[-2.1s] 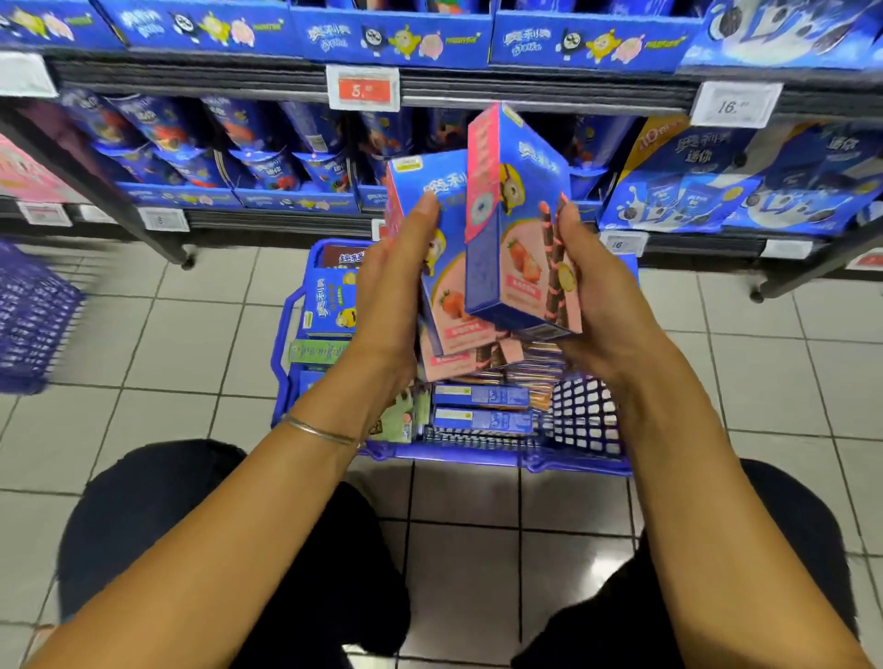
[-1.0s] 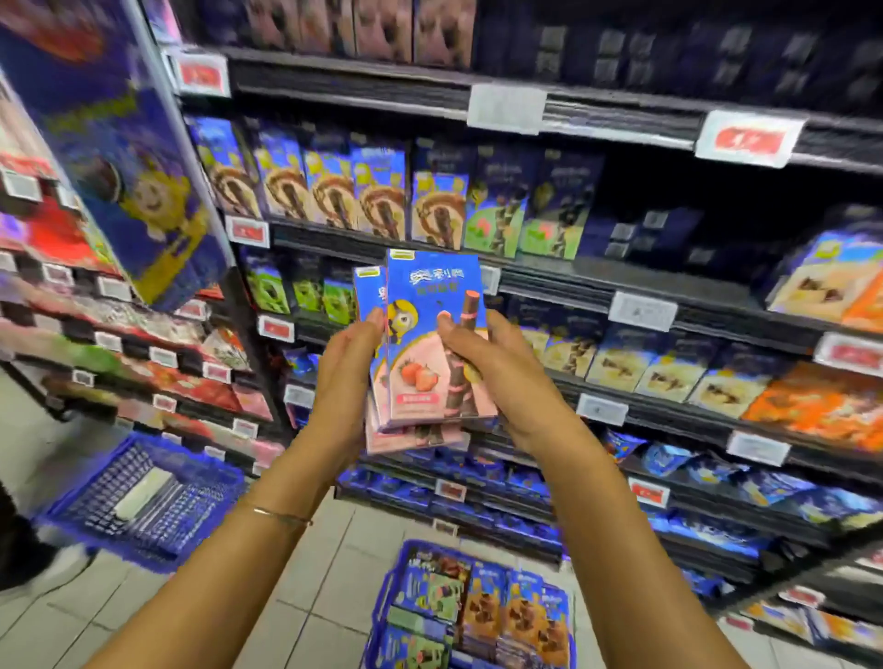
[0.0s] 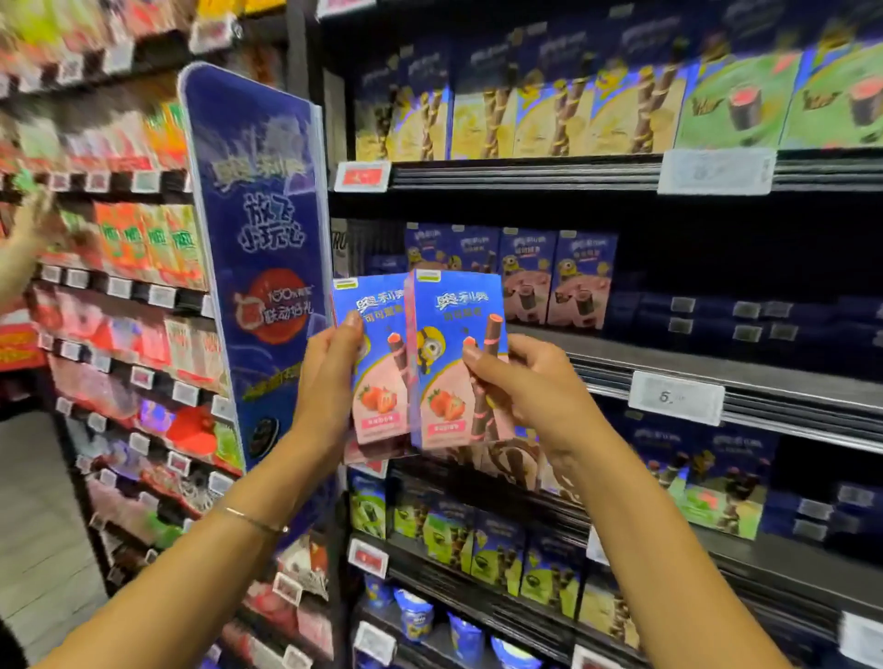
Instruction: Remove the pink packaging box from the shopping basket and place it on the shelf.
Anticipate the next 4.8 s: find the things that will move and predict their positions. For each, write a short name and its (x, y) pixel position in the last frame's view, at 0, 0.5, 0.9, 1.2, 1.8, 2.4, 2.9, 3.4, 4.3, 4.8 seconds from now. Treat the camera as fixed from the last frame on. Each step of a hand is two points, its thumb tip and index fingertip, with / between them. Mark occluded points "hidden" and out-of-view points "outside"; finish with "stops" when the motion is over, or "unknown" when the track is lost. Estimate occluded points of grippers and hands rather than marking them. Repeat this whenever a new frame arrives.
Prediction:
pink and blue strawberry wafer roll box: (459, 359) (394, 268) (374, 250) (370, 242) (317, 239) stops
pink and blue strawberry wafer roll box: hidden hidden hidden hidden (390, 374) (484, 264) (487, 279) (472, 272) stops
pink and blue strawberry wafer roll box: (375, 359) (359, 317) (375, 317) (375, 319) (378, 304) (391, 312) (393, 307) (392, 305) (421, 279) (417, 281)
left hand: (360, 307)/(372, 328) (327, 279)/(338, 290) (345, 282)/(353, 284) (345, 287)/(350, 282) (345, 275)/(359, 290) (387, 271)/(378, 277) (386, 265)/(376, 270) (384, 261)/(375, 270) (413, 239)/(413, 261) (405, 239)/(408, 259)
right hand: (469, 349)/(474, 369) (424, 277)/(456, 281) (418, 277)/(440, 283) (427, 278)/(436, 284) (393, 269)/(401, 294) (475, 286)/(488, 285) (478, 296)/(512, 290) (465, 291)/(492, 290) (474, 292)/(491, 291) (472, 290)/(496, 290)

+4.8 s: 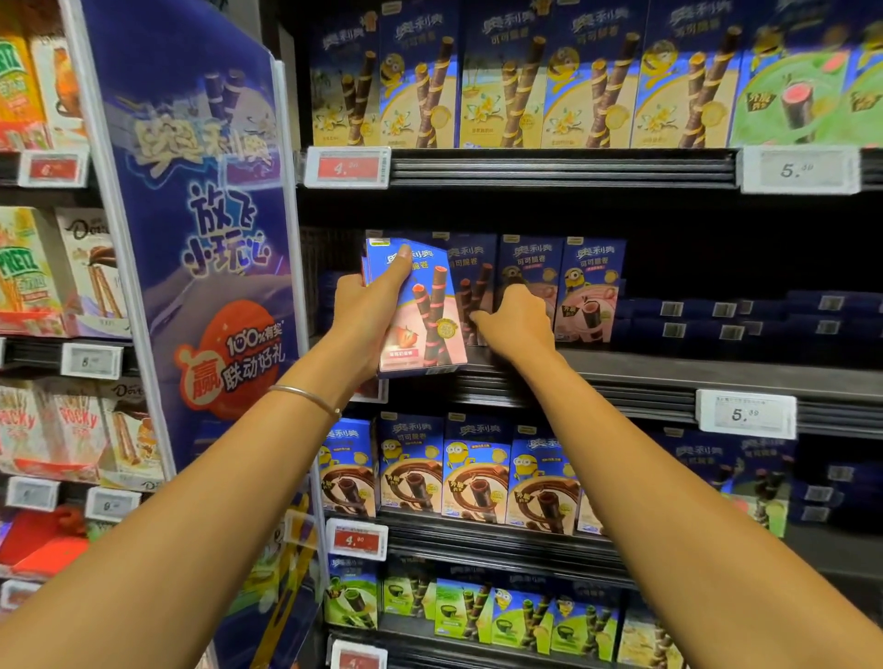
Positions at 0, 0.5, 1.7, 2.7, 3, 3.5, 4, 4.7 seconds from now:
pink and blue strawberry wafer roll box: (407, 256) (407, 256) (407, 256) (407, 256) (407, 276) (401, 275) stops
pink and blue strawberry wafer roll box: (472, 287) hidden (526, 291) stops
pink and blue strawberry wafer roll box: hidden (397, 257) (529, 291) (619, 275) (600, 295) stops
pink and blue strawberry wafer roll box: (417, 305) (451, 300) (436, 296) (463, 287) stops
left hand: (405, 252)/(398, 277) (440, 229)/(420, 262) (422, 282)/(410, 275) (471, 262)/(396, 251) (448, 282)/(350, 270) (445, 290)/(365, 280) (442, 295)/(364, 281) (445, 304)/(358, 275)
right hand: (475, 310)/(500, 309) (460, 307)/(473, 301) (547, 310)/(562, 303) (631, 293)/(642, 279) (610, 308)/(622, 302) (587, 296)/(594, 301) (591, 298)/(590, 299) (616, 299)/(594, 300)

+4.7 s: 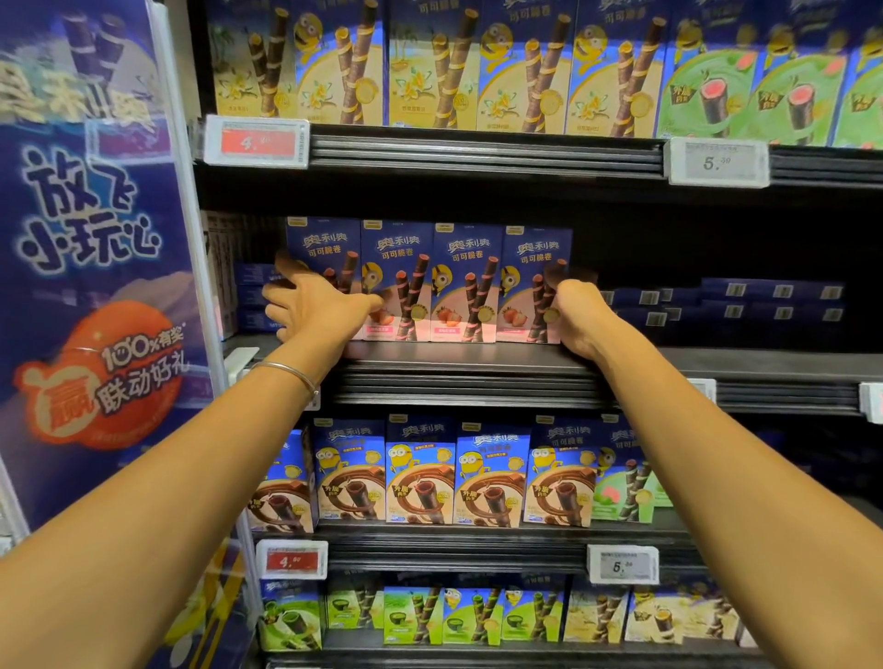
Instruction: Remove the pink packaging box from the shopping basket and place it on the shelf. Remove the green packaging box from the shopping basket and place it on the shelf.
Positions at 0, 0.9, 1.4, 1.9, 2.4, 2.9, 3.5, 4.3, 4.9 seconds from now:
pink and blue strawberry wafer roll box: (323, 270) (325, 272) (325, 274) (337, 289) hidden hidden hidden hidden hidden
left hand: (381, 298)/(282, 268) (383, 299)/(288, 272) (356, 272)/(284, 273) (388, 316)/(336, 294) outside outside outside outside outside
right hand: (553, 289)/(532, 291) (553, 290)/(530, 295) (567, 266)/(537, 277) (631, 276)/(596, 286) outside outside outside outside outside

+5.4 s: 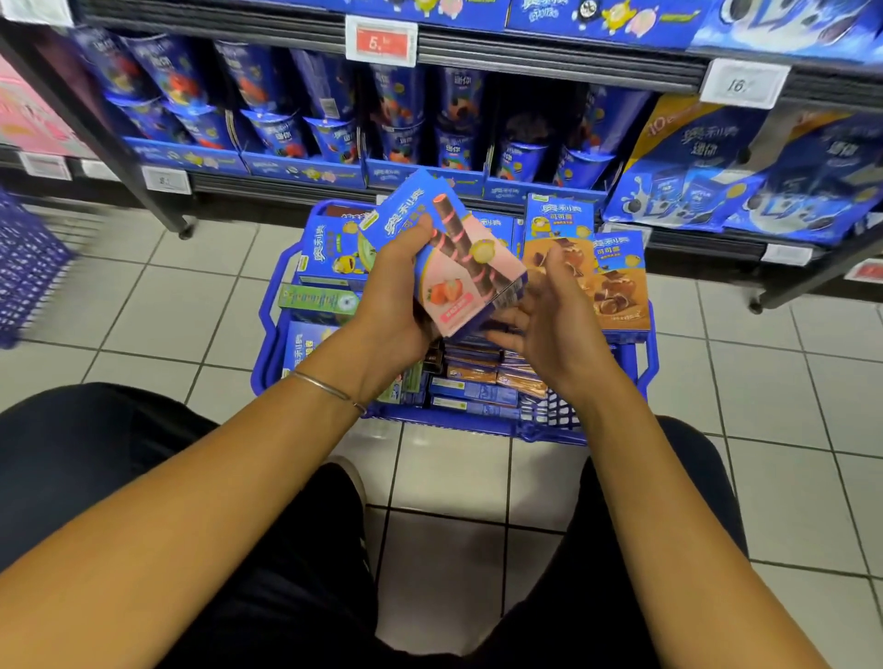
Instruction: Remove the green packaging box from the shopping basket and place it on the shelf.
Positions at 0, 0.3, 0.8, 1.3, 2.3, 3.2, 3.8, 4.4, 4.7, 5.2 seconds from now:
pair of pink and blue strawberry wafer roll boxes: (444, 254) (437, 248) (432, 246) (446, 247) (451, 251) (352, 183) (422, 287) (435, 300) (416, 282) (415, 295)
pink and blue strawberry wafer roll box: (475, 390) (475, 390) (461, 386) (460, 387) (458, 391) (519, 260) (437, 213) (444, 213) (423, 187) (428, 199)
pink and blue strawberry wafer roll box: (475, 407) (475, 407) (475, 407) (475, 407) (475, 407) (475, 407) (475, 407) (475, 407) (475, 407) (448, 401)
left hand: (430, 222)/(468, 245) (431, 218)/(464, 239) (427, 219)/(456, 234) (440, 223)/(465, 241) (444, 228)/(465, 247) (349, 144)/(354, 172) (334, 160)/(414, 186) (467, 204)/(421, 192) (438, 181)/(415, 177) (441, 191)/(419, 185)
right hand: (543, 249)/(488, 278) (490, 376)/(497, 389) (485, 387)/(491, 387) (485, 408)/(498, 397) (490, 410)/(503, 382) (590, 269)/(570, 268) (535, 238)/(523, 250) (538, 248)/(530, 262) (486, 339)/(479, 366) (454, 416)/(466, 416)

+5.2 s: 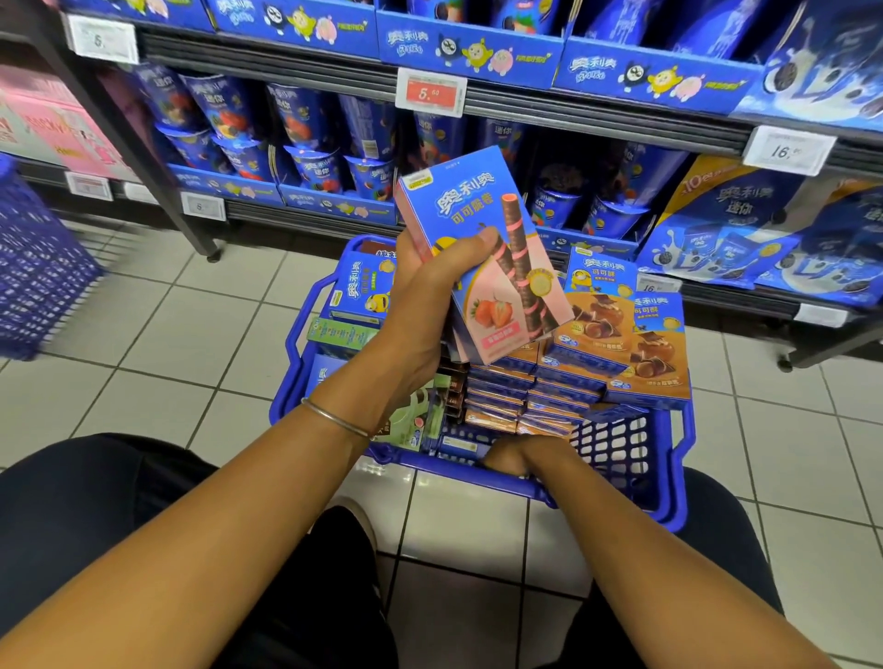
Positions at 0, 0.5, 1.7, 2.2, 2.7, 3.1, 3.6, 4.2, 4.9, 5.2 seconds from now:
pair of pink and blue strawberry wafer roll boxes: (457, 345) (458, 339) (445, 308) (429, 283) hidden hidden hidden hidden hidden hidden
pink and blue strawberry wafer roll box: (486, 255) (481, 251) (422, 205) (407, 156) hidden hidden hidden hidden hidden hidden
pink and blue strawberry wafer roll box: (469, 447) (497, 441) (475, 150) (461, 90) hidden hidden hidden hidden hidden hidden
left hand: (492, 243)/(463, 233) (491, 237)/(467, 233) (442, 145)/(461, 189) (412, 91)/(451, 190) unknown
right hand: (475, 464)/(486, 463) (505, 444)/(494, 443) (521, 197)/(514, 184) (497, 163)/(485, 162) unknown

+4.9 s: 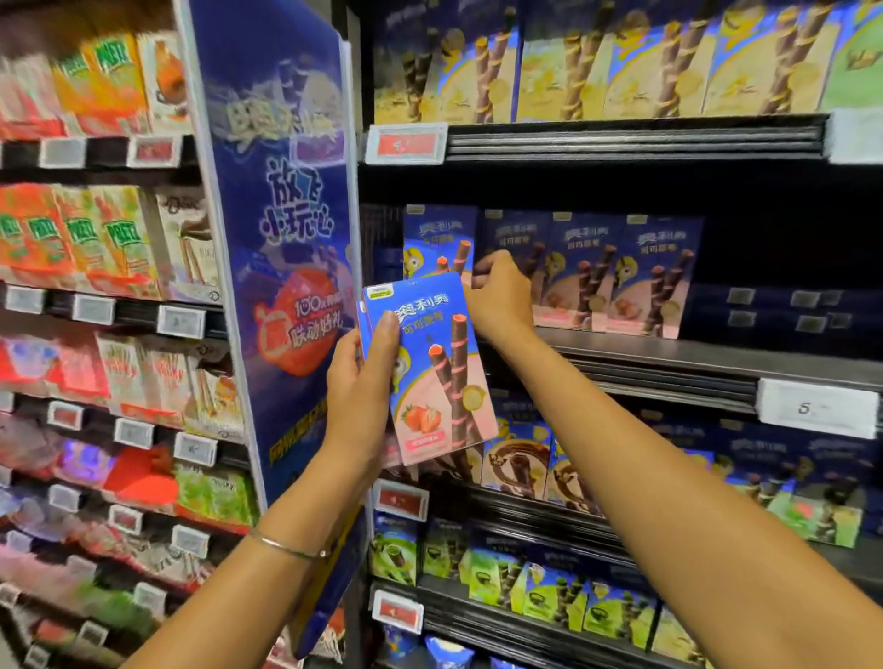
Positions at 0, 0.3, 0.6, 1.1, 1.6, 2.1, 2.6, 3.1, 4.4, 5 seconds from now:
pair of pink and blue strawberry wafer roll boxes: (393, 452) (384, 458) (383, 460) (388, 456) (389, 461) (406, 463) (433, 395) (433, 405) (437, 399) (476, 414)
pink and blue strawberry wafer roll box: (429, 368) (422, 372) (422, 378) (430, 379) (431, 379) (446, 382) (543, 274) (528, 274) (506, 270) (506, 270)
left hand: (398, 315)/(399, 335) (385, 322)/(396, 340) (391, 328)/(399, 350) (396, 330)/(407, 353) (405, 329)/(410, 350) (408, 327)/(430, 344) (408, 337)/(425, 351) (412, 340)/(425, 358) (412, 336)/(429, 355) (415, 341)/(449, 354)
right hand: (447, 278)/(476, 273) (451, 275)/(481, 273) (453, 277)/(484, 275) (461, 279)/(483, 274) (465, 287)/(485, 279) (461, 348)/(470, 348) (557, 289)/(564, 280) (533, 279)/(570, 270) (512, 320)/(520, 321) (498, 407)/(510, 395)

